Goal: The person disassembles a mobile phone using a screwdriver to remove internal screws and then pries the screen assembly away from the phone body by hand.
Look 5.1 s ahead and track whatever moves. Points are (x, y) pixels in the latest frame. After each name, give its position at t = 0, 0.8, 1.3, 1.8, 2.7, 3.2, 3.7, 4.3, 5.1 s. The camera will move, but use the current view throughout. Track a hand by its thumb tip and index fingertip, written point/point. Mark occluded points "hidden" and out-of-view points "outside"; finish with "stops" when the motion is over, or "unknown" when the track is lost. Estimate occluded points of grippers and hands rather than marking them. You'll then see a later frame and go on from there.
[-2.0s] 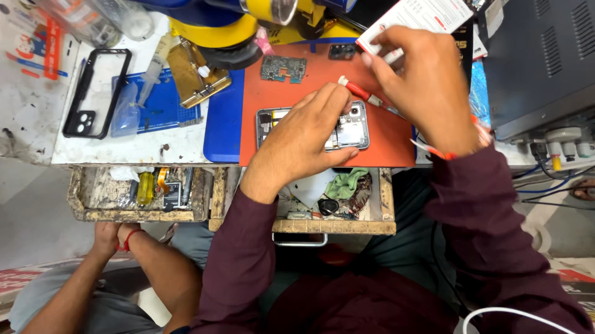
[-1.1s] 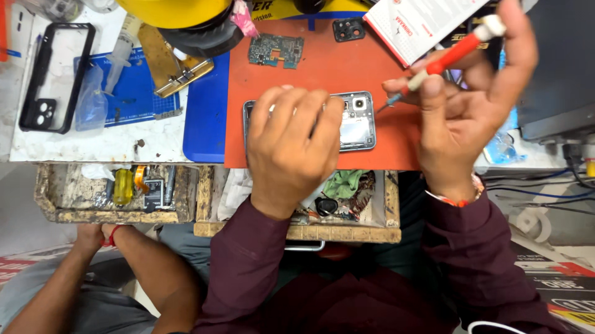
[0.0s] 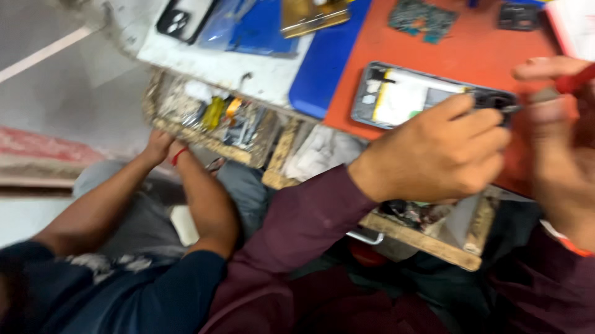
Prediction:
red and white precision screwdriver: (567, 85) outside hidden hidden (584, 88) (566, 91) (555, 86) (529, 85) (573, 93)
left hand: (485, 161)/(468, 158) (490, 151)/(454, 145) (485, 151)/(462, 131) (483, 147)/(457, 133) (476, 118)/(500, 94) (466, 128)/(476, 115) (463, 158)/(451, 148) (458, 162)/(442, 155) (456, 165)/(439, 159)
right hand: (533, 98)/(583, 72) (524, 108)/outside (413, 91)/(450, 62) (409, 90)/(445, 58) (541, 113)/outside (545, 108)/outside (539, 89)/outside (510, 95)/(567, 46) (555, 124)/outside

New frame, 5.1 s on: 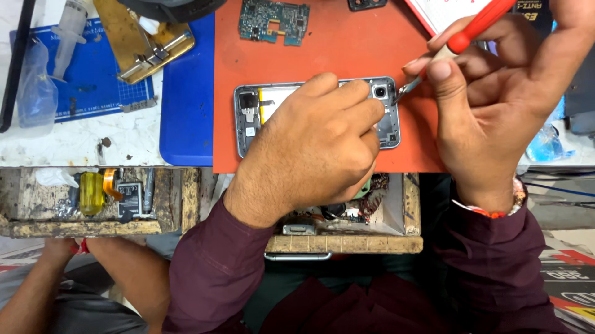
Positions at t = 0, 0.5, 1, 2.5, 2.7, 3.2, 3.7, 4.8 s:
red and white precision screwdriver: (456, 46) (414, 49) (431, 47) (394, 63) (391, 53) (408, 53) (403, 52) (416, 34)
left hand: (366, 154)/(347, 153) (365, 156)/(346, 154) (363, 151)/(343, 153) (343, 153)/(331, 142) (341, 151)/(329, 142) (337, 148)/(326, 140) (342, 151)/(328, 142) (377, 106)/(356, 91)
right hand: (449, 79)/(535, 10) (403, 57)/outside (421, 46)/outside (371, 100)/(440, 27) (364, 92)/(461, 1) (379, 88)/outside (384, 83)/outside (394, 65)/outside

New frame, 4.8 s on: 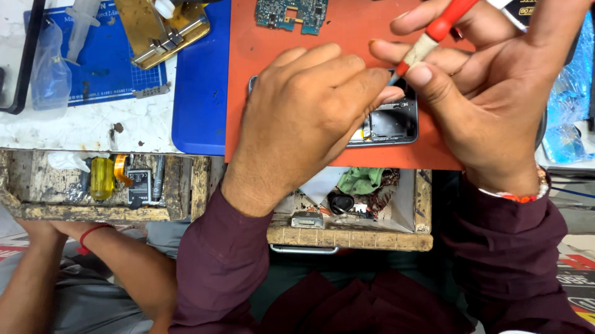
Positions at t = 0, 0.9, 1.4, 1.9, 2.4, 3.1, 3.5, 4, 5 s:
red and white precision screwdriver: (439, 30) (438, 26) (435, 33) (430, 28) (432, 21) (445, 10) (472, 6) (435, 15) (427, 24)
left hand: (399, 98)/(379, 83) (380, 116)/(350, 97) (381, 117)/(348, 99) (377, 116)/(349, 97) (377, 119)/(346, 102) (379, 114)/(349, 97) (382, 106)/(353, 82) (380, 109)/(347, 94) (363, 108)/(341, 102)
right hand: (417, 59)/outside (437, 60)/outside (436, 58)/outside (423, 55)/outside (415, 69)/outside (412, 51)/outside (443, 26)/outside (423, 20)/outside (422, 3)/outside

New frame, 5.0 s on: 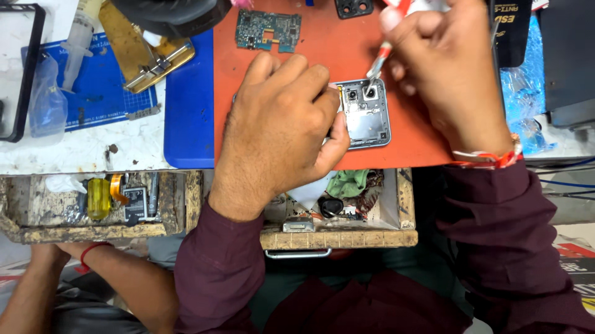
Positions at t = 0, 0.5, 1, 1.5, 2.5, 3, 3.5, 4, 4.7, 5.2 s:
red and white precision screwdriver: (391, 35) (394, 27) (432, 21) (414, 28) (406, 37) (410, 41) (406, 37) (409, 39) (421, 30) (397, 30)
left hand: (339, 116)/(318, 112) (340, 114)/(321, 111) (339, 113)/(322, 110) (337, 120)/(323, 108) (334, 129)/(315, 109) stops
right hand: (384, 18)/outside (381, 17)/outside (446, 12)/outside (414, 26)/outside (399, 59)/outside (404, 60)/outside (403, 60)/outside (404, 51)/outside (414, 41)/outside (388, 33)/(402, 2)

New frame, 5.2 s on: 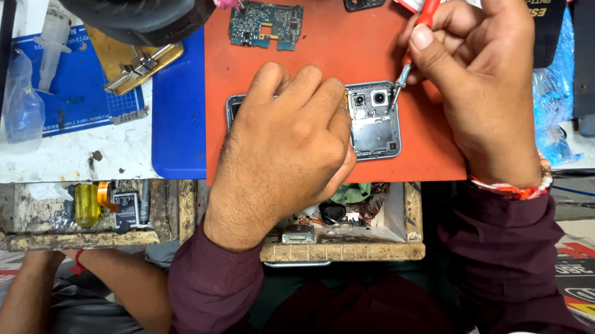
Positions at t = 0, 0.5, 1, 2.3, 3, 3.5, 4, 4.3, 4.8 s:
red and white precision screwdriver: (423, 25) (422, 24) (425, 22) (419, 30) (457, 22) (475, 24) (470, 17) (468, 17) (459, 18)
right hand: (412, 30)/outside (406, 32)/(427, 2) (416, 30)/outside (406, 33)/(438, 5) (449, 60)/outside (455, 52)/outside (462, 50)/outside (465, 47)/outside (461, 48)/(518, 3)

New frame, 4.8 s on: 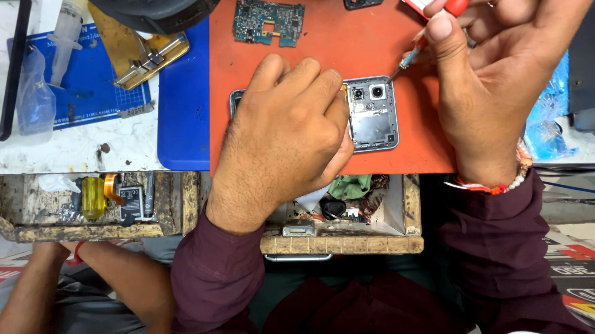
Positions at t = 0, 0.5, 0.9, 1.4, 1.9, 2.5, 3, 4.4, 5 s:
red and white precision screwdriver: (448, 15) (454, 16) (401, 26) (400, 22) (437, 13) (411, 28) (383, 38) (392, 30) (386, 27)
left hand: (342, 126)/(327, 108) (340, 125)/(327, 107) (340, 125)/(327, 107) (343, 127)/(328, 109) (342, 125)/(328, 110) (369, 152)/(327, 102) (372, 150)/(323, 116) (354, 139)/(321, 110) (354, 136)/(323, 117)
right hand: (451, 43)/outside (449, 32)/(481, 3) (384, 24)/(402, 16) (384, 24)/(406, 12) outside (396, 42)/outside (350, 82)/(426, 5) (366, 70)/outside (372, 66)/outside

